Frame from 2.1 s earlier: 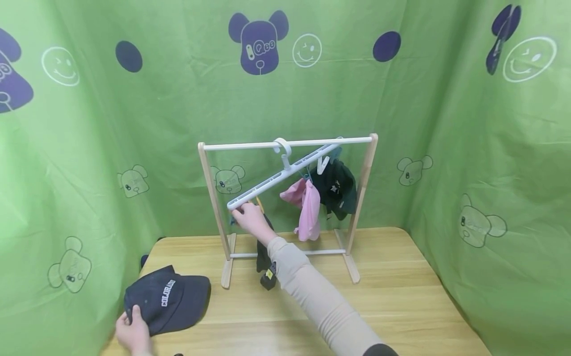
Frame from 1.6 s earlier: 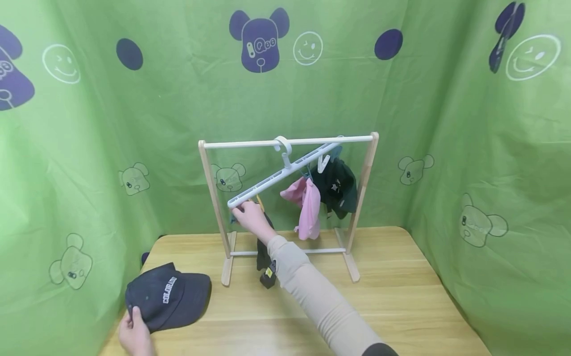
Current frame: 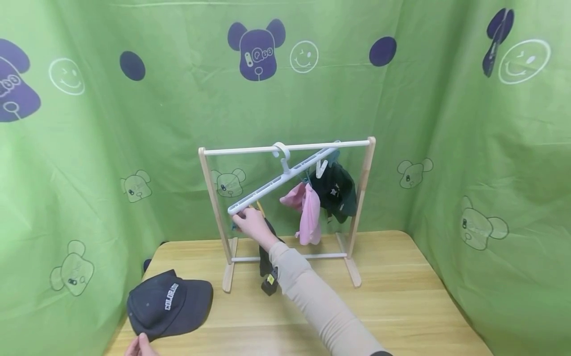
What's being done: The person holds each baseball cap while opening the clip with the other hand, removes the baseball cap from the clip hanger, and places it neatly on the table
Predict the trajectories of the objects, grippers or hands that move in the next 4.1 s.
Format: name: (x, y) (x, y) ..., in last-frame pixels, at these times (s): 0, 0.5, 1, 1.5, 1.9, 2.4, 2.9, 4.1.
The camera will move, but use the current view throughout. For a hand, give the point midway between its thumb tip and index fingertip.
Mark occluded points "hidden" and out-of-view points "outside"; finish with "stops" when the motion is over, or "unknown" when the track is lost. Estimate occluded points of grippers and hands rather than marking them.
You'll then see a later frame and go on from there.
left hand: (155, 332) (162, 313) (181, 285) (198, 266) (203, 262) (208, 257) (217, 249) (243, 235)
right hand: (247, 216) (244, 217) (244, 218) (244, 216) (244, 214) (243, 215) (241, 212) (264, 194)

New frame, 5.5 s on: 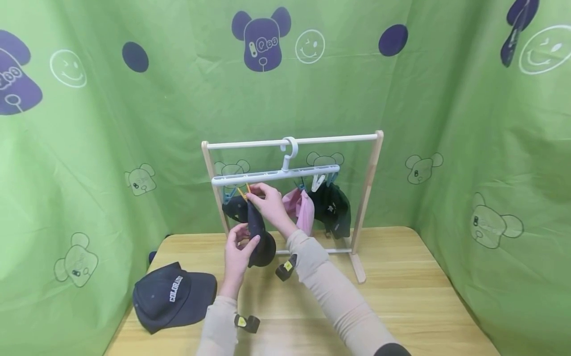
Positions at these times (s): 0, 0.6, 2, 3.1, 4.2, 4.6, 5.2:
dark navy Colorado baseball cap: (257, 233) (254, 233) (253, 240) (253, 249) (254, 254) (252, 255) (249, 259)
left hand: (267, 229) (268, 230) (261, 234) (256, 237) (257, 240) stops

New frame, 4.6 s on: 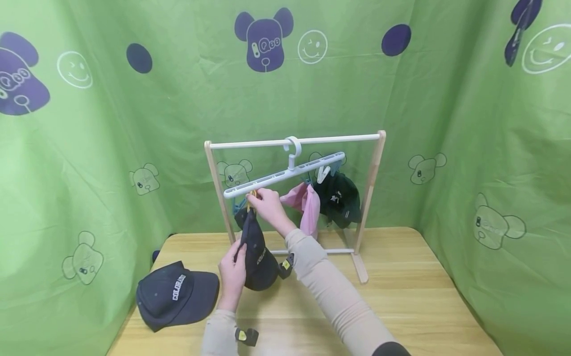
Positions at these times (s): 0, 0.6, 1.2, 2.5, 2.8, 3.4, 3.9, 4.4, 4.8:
dark navy Colorado baseball cap: (255, 252) (254, 257) (252, 260) (247, 267) (243, 269) (236, 271) (232, 272) (228, 272) (215, 272)
left hand: (260, 240) (258, 241) (253, 244) (244, 249) (240, 251) (232, 255) (225, 256) (221, 258) (216, 258)

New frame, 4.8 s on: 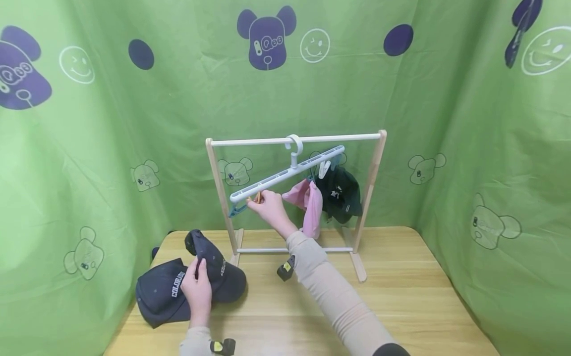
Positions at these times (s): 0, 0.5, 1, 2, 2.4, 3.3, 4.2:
dark navy Colorado baseball cap: (216, 269) (217, 270) (218, 273) (221, 277) (221, 280) (217, 283) (217, 284)
left hand: (217, 255) (216, 256) (217, 258) (218, 264) (215, 268) (208, 278) (208, 284)

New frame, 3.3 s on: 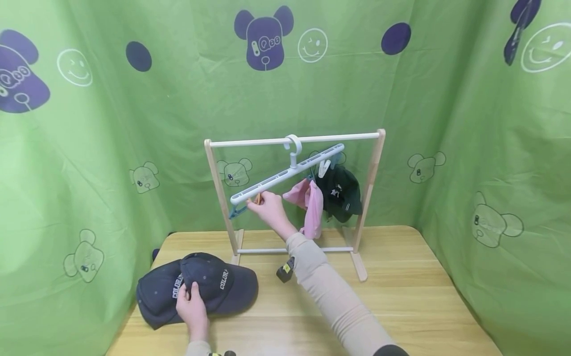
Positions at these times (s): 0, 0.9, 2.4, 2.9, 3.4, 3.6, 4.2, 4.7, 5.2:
left hand: (209, 279) (209, 285) (211, 297) (209, 298) (209, 297) (208, 296) (194, 293) (194, 286) (199, 275)

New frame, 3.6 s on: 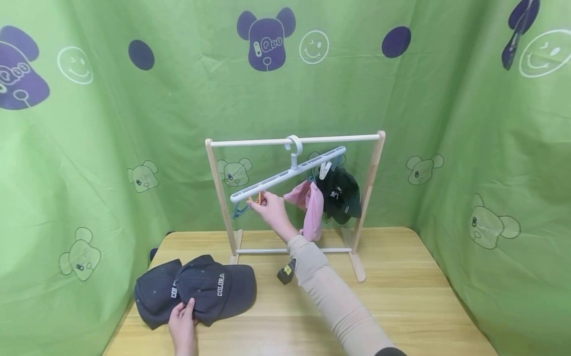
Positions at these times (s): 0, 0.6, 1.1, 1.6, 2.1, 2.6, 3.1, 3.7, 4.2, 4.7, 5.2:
pale blue clip hanger: (294, 171) (294, 171) (293, 171) (291, 173) (288, 173) (281, 171) stops
left hand: (207, 296) (193, 292) (193, 286) (198, 275) (208, 269) (219, 260) (231, 253) (245, 244) (257, 237) (272, 232) (281, 228)
right hand: (267, 203) (267, 203) (267, 203) (266, 204) (263, 203) (267, 203) (281, 199) (307, 194) (317, 188) (315, 187) (312, 187)

